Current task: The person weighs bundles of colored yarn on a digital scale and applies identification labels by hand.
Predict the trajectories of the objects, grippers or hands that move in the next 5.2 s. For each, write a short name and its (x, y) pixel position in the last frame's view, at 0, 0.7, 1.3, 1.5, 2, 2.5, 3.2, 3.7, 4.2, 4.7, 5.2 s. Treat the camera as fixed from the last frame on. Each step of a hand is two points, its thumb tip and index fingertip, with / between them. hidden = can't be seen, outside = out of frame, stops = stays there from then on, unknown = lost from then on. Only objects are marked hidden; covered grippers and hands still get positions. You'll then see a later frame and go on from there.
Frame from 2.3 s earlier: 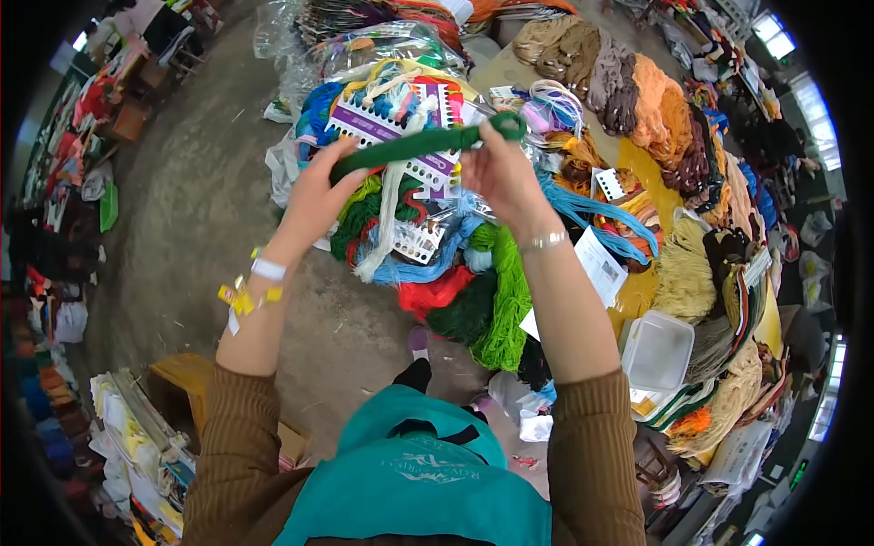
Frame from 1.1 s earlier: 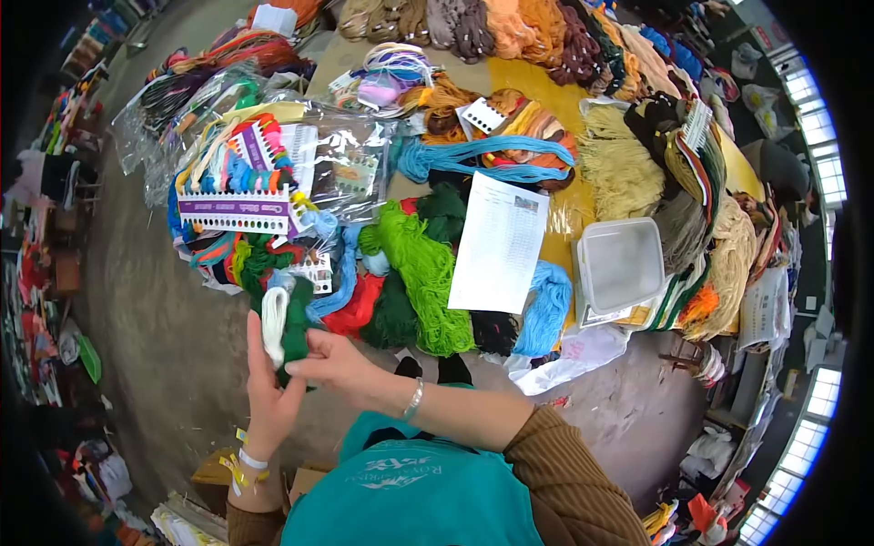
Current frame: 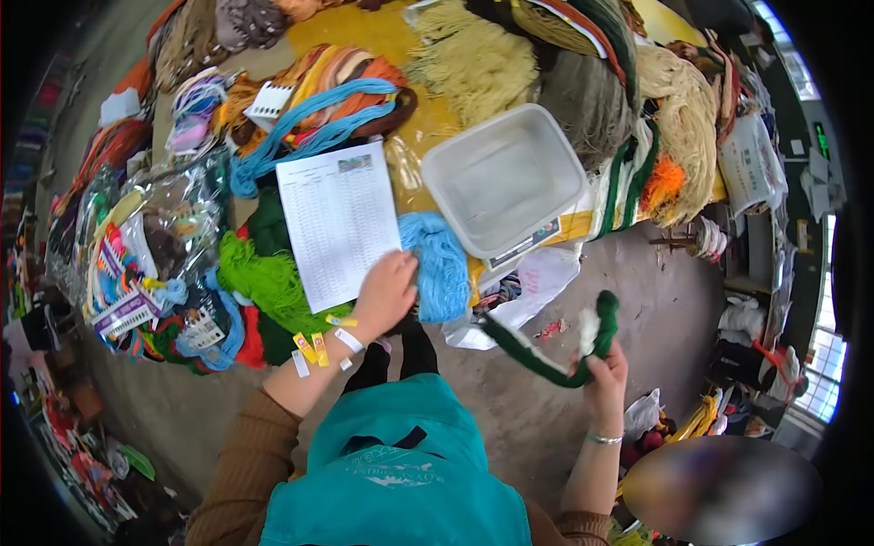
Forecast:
dark green knotted yarn bundle: (571, 374) (580, 223) (572, 225) stops
white yarn bundle: (584, 339) (593, 210) (589, 218) stops
lime green yarn bundle: (270, 284) (270, 284) (283, 289) (281, 289) (242, 333) (252, 406) (286, 427) (279, 410) (327, 457) (370, 477) (391, 478)
left hand: (413, 293)/(414, 265) (388, 242)/(381, 206) (245, 278)/(222, 276) (235, 282)/(220, 276) (219, 375)/(209, 361) (215, 427)/(216, 411) (258, 456)/(252, 440) (203, 439)/(203, 424) (334, 499)/(325, 492) (363, 503)/(356, 498) (389, 515)/(382, 498)
right hand: (590, 357)/(588, 337) (602, 220)/(601, 217) (377, 290)/(372, 290) (340, 296)/(336, 295) (255, 390)/(251, 346) (288, 434)/(285, 414) (325, 450)/(331, 433) (370, 418)/(381, 404) (381, 455)/(360, 413) (391, 487)/(374, 481) (418, 495)/(402, 492)

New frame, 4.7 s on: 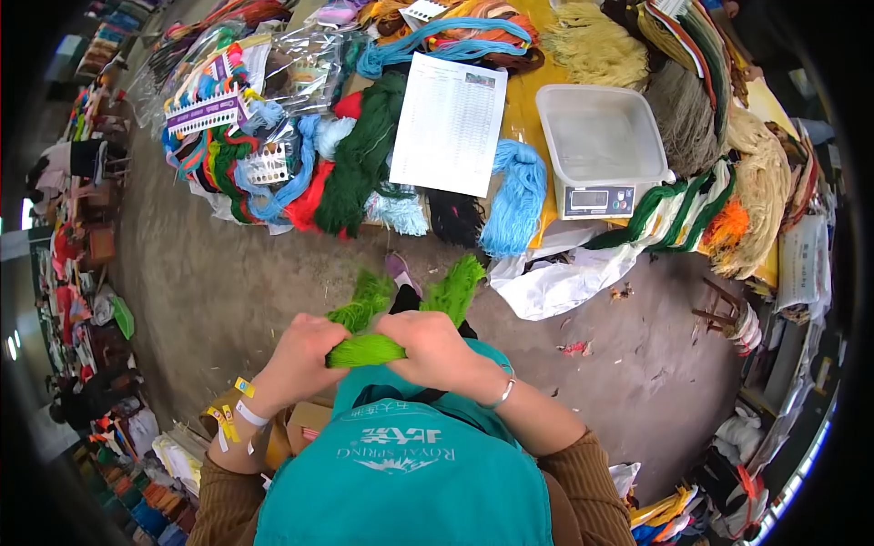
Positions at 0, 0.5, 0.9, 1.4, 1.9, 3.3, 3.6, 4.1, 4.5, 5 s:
lime green yarn bundle: (369, 348) (396, 350) (391, 359) (392, 348) (328, 351) (236, 309) (238, 303) (326, 312) (360, 358) (324, 343)
left hand: (349, 364)/(346, 350) (371, 390)/(375, 365) (365, 381)/(368, 360) (369, 423)/(387, 387) (293, 387)/(362, 319) (181, 306)/(195, 317) (168, 297)/(182, 295) (332, 361)/(347, 313) (356, 431)/(373, 407) (315, 412)/(374, 365)
right hand: (391, 357)/(379, 337) (433, 350)/(420, 330) (447, 350)/(432, 333) (414, 314)/(411, 280) (389, 383)/(372, 344) (592, 350)/(591, 357) (648, 374)/(643, 378) (374, 371)/(382, 363) (384, 242)/(402, 251) (433, 276)/(439, 264)

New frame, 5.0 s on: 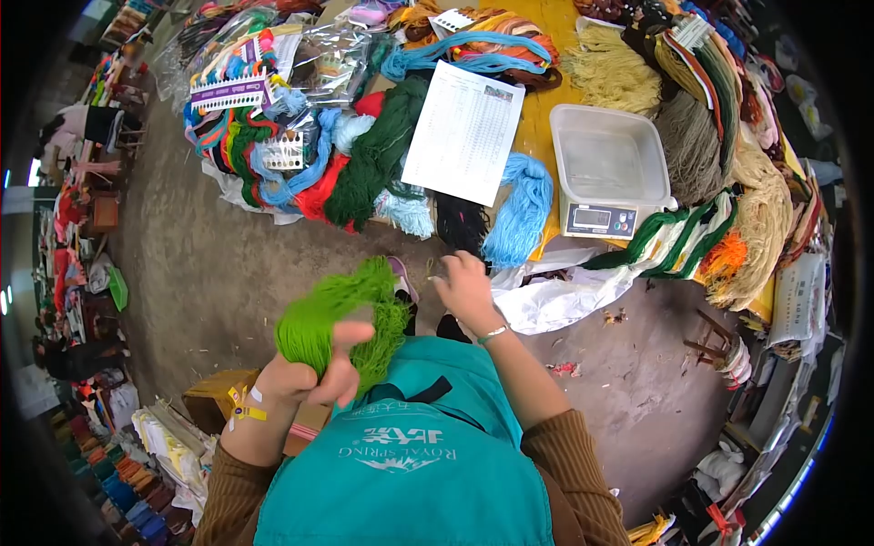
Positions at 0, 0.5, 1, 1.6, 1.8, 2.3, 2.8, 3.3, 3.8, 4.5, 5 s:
lime green yarn bundle: (328, 317) (338, 318) (366, 325) (369, 319) (408, 318) (389, 368) (324, 339) (347, 306) (337, 344) (356, 312) (401, 304)
left hand: (311, 382)/(374, 344) (375, 369)/(383, 283) (375, 393)/(423, 322) (313, 289)/(360, 257) (363, 322)/(383, 324) (408, 392)/(425, 386) (296, 397)/(424, 343) (354, 288)/(348, 255) (327, 380)/(344, 351) (379, 352)/(390, 318) (385, 330)/(390, 319)
right hand: (435, 275)/(441, 265) (365, 379)/(355, 333) (369, 380)/(366, 356) (418, 358)/(417, 342) (414, 364)/(414, 346) (404, 384)/(396, 349) (427, 363)/(413, 330) (386, 341)/(386, 327) (384, 321)/(372, 306) (375, 328)/(375, 273) (414, 285)/(418, 279)

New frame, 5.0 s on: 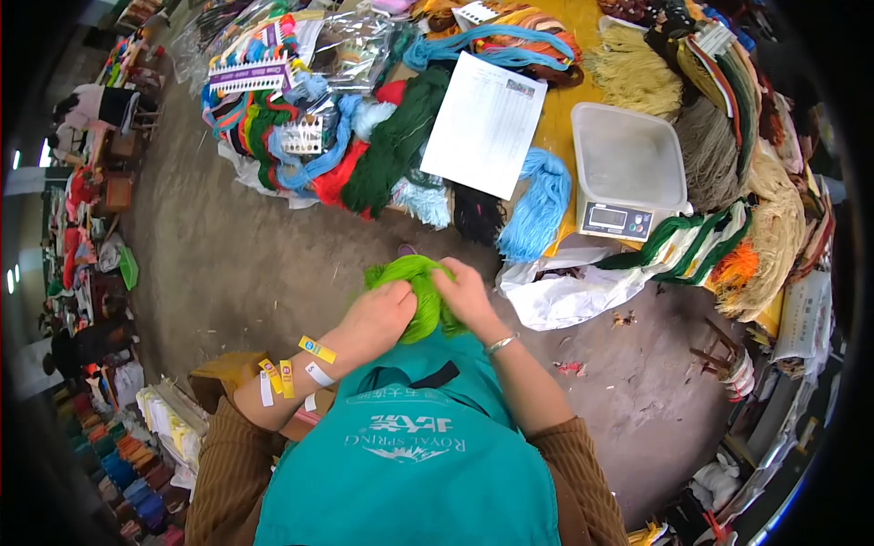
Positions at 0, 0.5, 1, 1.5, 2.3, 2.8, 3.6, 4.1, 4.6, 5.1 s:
lime green yarn bundle: (415, 292) (430, 277) (423, 286) (412, 296) (388, 268) (399, 258) (408, 244) (422, 248) (442, 236) (435, 223)
left hand: (398, 317)/(403, 307) (378, 284)/(381, 273) (412, 304)/(413, 289) (411, 311)/(402, 304) (380, 275)/(373, 265) (275, 142)/(282, 147) (237, 81)/(238, 81) (325, 148)/(332, 146) (413, 264)/(434, 216) (415, 217)/(432, 216)
right hand: (430, 275)/(434, 268) (475, 285)/(487, 278) (412, 305)/(418, 259) (414, 303)/(413, 286) (386, 289)/(392, 262) (389, 270)/(401, 247) (399, 254)/(418, 234) (410, 256)/(428, 238) (444, 233)/(443, 227) (429, 256)/(459, 213)

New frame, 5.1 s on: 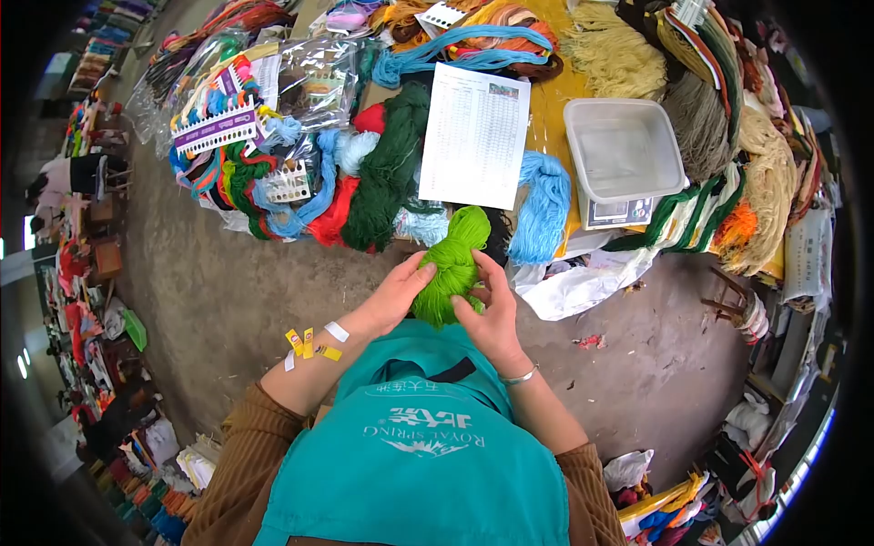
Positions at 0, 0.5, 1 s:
lime green yarn bundle: (453, 268) (461, 278) (467, 322)
left hand: (433, 266)/(448, 258) (454, 309)/(463, 266) (439, 325)/(450, 308)
right hand: (454, 302)/(476, 254) (473, 318)/(478, 282) (477, 350)/(479, 327)

